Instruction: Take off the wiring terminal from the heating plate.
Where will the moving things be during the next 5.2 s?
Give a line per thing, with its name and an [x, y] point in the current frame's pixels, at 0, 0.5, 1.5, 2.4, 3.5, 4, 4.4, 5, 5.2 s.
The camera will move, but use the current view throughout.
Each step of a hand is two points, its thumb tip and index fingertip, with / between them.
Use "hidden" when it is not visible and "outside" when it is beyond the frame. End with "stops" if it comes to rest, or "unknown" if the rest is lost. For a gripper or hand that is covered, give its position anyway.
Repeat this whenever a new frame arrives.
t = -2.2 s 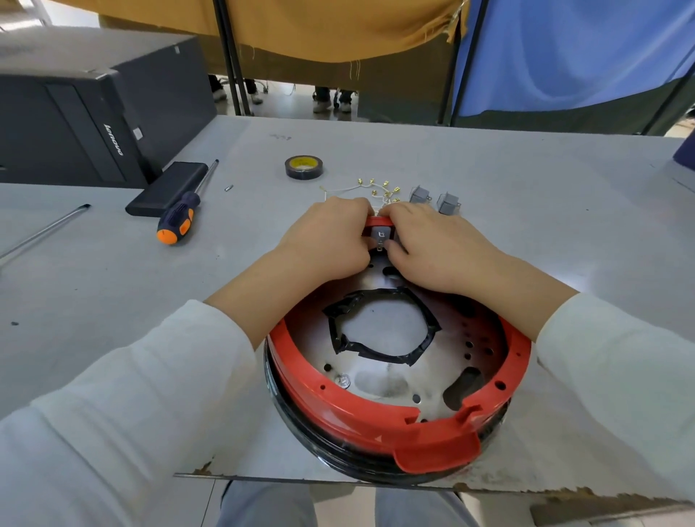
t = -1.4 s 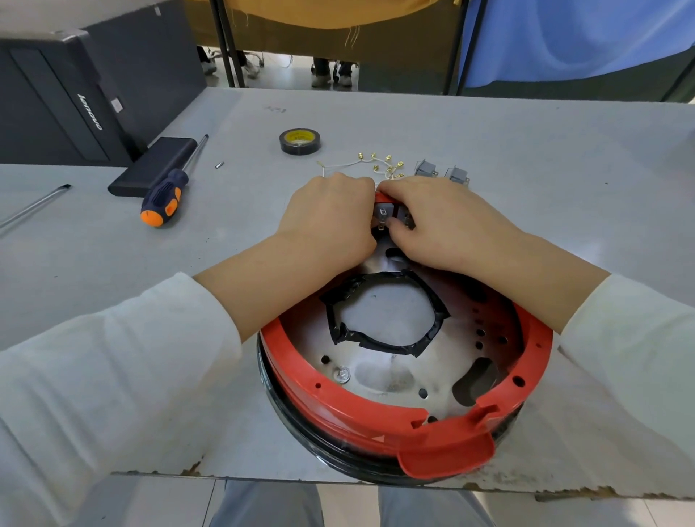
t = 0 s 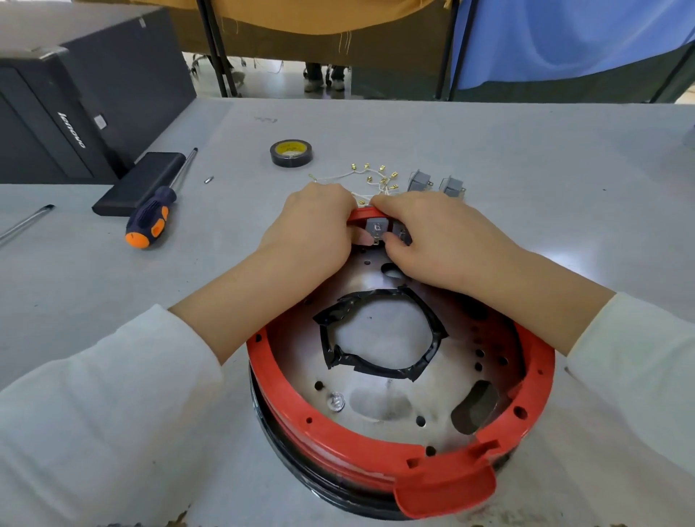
left hand: [368, 227]/[339, 231] [373, 233]/[347, 233] [364, 240]/[348, 235] [361, 232]/[343, 237] [347, 236]/[362, 217] [368, 230]/[368, 220] [368, 225]/[368, 212] [366, 226]/[365, 216] [371, 231]/[368, 217]
right hand: [388, 227]/[381, 220] [389, 234]/[395, 223] [387, 232]/[391, 221] [384, 232]/[392, 221] [382, 231]/[392, 222] stops

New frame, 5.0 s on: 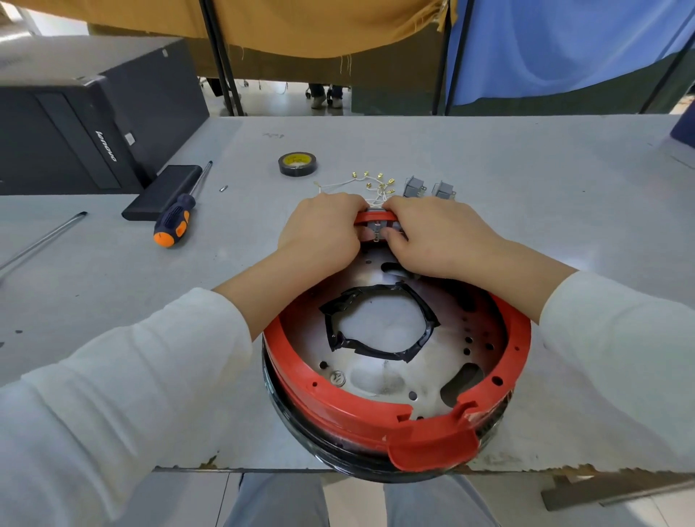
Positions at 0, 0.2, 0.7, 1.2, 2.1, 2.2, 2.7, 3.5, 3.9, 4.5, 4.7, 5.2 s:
round heating plate with red housing: [394, 339] [393, 340] [396, 345] [396, 346] [395, 340] [391, 341] [389, 342] [396, 354] stops
gray wiring terminal block: [377, 228] [376, 227] [377, 228] [376, 221] [391, 196] [413, 184] [462, 200] [455, 203] stops
gray wiring terminal block: [396, 226] [396, 226] [396, 226] [396, 226] [396, 226] [396, 226] [396, 226] [383, 238] [376, 234] stops
left hand: [366, 222]/[364, 214] [370, 226]/[368, 215] [358, 227]/[362, 218] [351, 221]/[367, 207] [369, 226]/[381, 180] [372, 223]/[386, 202] [381, 200]/[374, 225] [352, 217]/[353, 224] [373, 230]/[374, 213] [361, 221]/[360, 218] [359, 220]/[357, 217] [367, 231]/[364, 223]
right hand: [385, 223]/[392, 220] [386, 226]/[390, 222] [387, 228]/[391, 220] [384, 220]/[389, 211] [392, 193]/[387, 203] [413, 186]/[410, 184] [454, 205]/[463, 180] [384, 238]/[376, 223] [378, 233]/[373, 230] [375, 222]/[374, 219] [376, 221]/[374, 217] [381, 230]/[370, 215]

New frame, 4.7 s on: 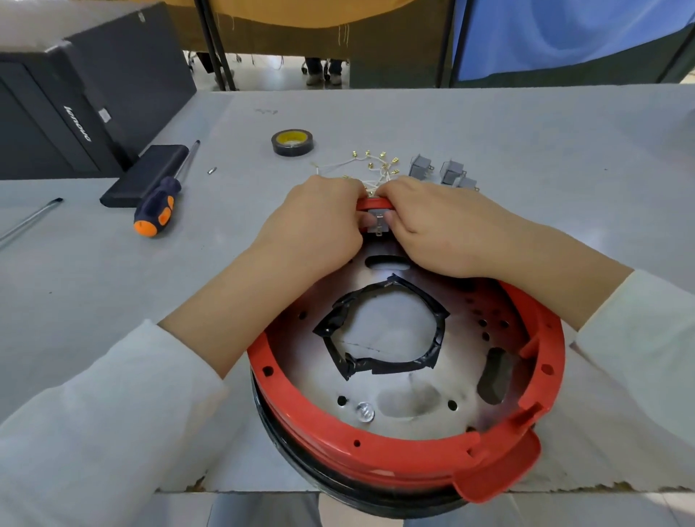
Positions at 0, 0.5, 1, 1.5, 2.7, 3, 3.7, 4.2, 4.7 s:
round heating plate with red housing: [403, 348] [403, 347] [398, 346] [391, 339] [399, 343] [397, 339] [393, 341] stops
left hand: [361, 205]/[359, 202] [370, 218]/[367, 209] [363, 219]/[362, 210] [372, 224]/[364, 204] [363, 218]/[364, 207] [368, 220]/[364, 209] [347, 215]/[347, 212] [352, 213]/[351, 210] [343, 214]/[346, 210]

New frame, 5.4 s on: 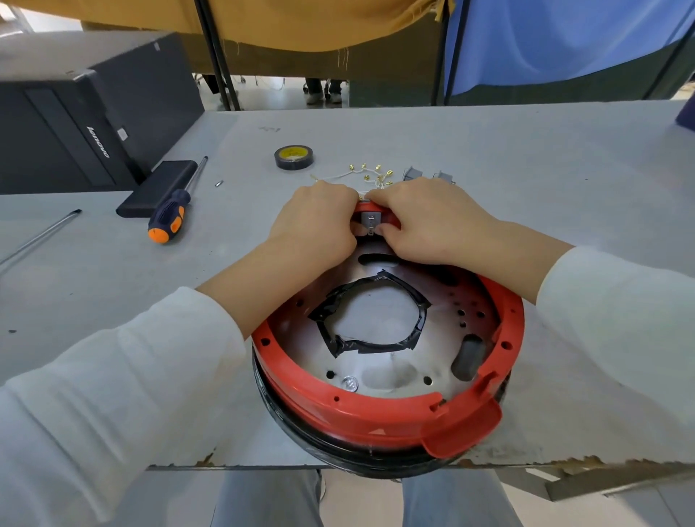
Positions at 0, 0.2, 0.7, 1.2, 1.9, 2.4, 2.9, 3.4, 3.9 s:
left hand: [342, 220]/[343, 219] [349, 218]/[343, 217] [356, 219]/[345, 213] [355, 221]/[346, 217] [342, 221]/[341, 222] [354, 214]/[352, 222] [358, 213]/[368, 210] [356, 217]/[363, 208] [350, 219]/[348, 221]
right hand: [375, 218]/[370, 205] [374, 218]/[371, 206] [377, 213]/[369, 201] [371, 216]/[360, 190] [374, 215]/[374, 217] [376, 213]/[366, 215] [380, 212]/[363, 205] [374, 218]/[359, 198] [376, 218]/[350, 200]

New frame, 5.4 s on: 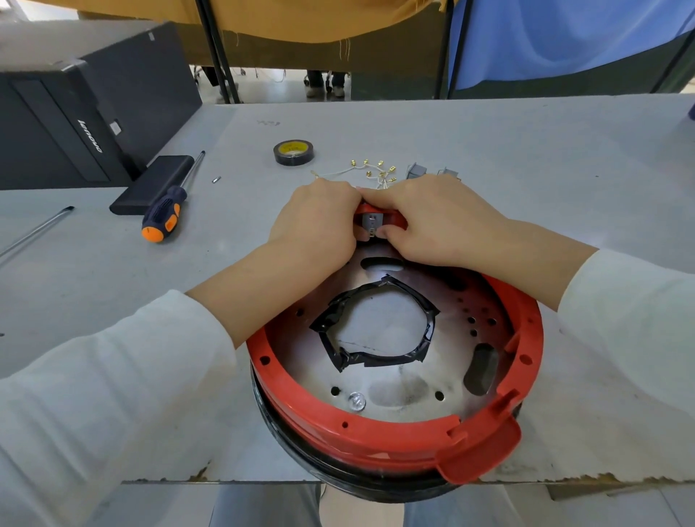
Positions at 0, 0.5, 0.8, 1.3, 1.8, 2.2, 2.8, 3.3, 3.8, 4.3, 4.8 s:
gray wiring terminal block: [372, 222] [374, 214] [369, 208] [397, 156] [492, 182] [472, 179] [448, 158] stops
gray wiring terminal block: [448, 173] [448, 173] [448, 173] [448, 173] [448, 173] [448, 173] [447, 169] [445, 166] [456, 181] [469, 182] [482, 183]
left hand: [353, 218]/[354, 214] [343, 214]/[353, 216] [345, 215]/[350, 217] [350, 213]/[384, 170] [372, 214]/[372, 206] [374, 217]/[370, 209] stops
right hand: [377, 220]/[353, 198] [375, 218]/[362, 204] [376, 217]/[348, 198] [369, 197]/[371, 203] [467, 211]/[482, 196] [452, 207]/[458, 190] [421, 185]/[424, 170] [455, 176]/[428, 167] [454, 188]/[434, 159] [396, 166]/[393, 162] [481, 194]/[469, 165]

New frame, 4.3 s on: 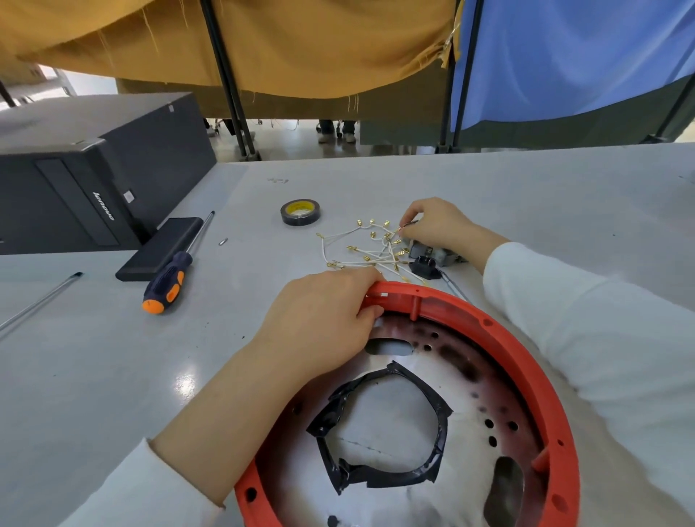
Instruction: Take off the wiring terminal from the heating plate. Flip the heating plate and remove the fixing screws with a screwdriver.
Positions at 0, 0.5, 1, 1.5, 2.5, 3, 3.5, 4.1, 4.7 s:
round heating plate with red housing: [404, 432] [395, 433] [399, 436] [402, 433] [366, 400] [398, 311] [386, 299] [380, 389] [404, 398]
gray wiring terminal block: [417, 250] [417, 250] [438, 256] [428, 251] hidden hidden hidden hidden hidden
gray wiring terminal block: [478, 250] [492, 251] [474, 246] [455, 241] hidden hidden hidden hidden hidden
left hand: [382, 295]/[380, 283] [381, 295]/[379, 283] [382, 294]/[378, 282] [372, 286]/[377, 280] [297, 277]/[308, 274] [302, 258]/[261, 187] [167, 154]/[236, 240] [240, 331]/[238, 256] [314, 316]/[311, 276]
right hand: [402, 227]/[398, 223] [492, 256]/[477, 226] [433, 258]/[426, 235] [428, 252]/[435, 233] [411, 265]/[409, 274] [456, 120]/[458, 198] [386, 226]/[373, 154] [458, 279]/[460, 249] [452, 290]/[423, 266]

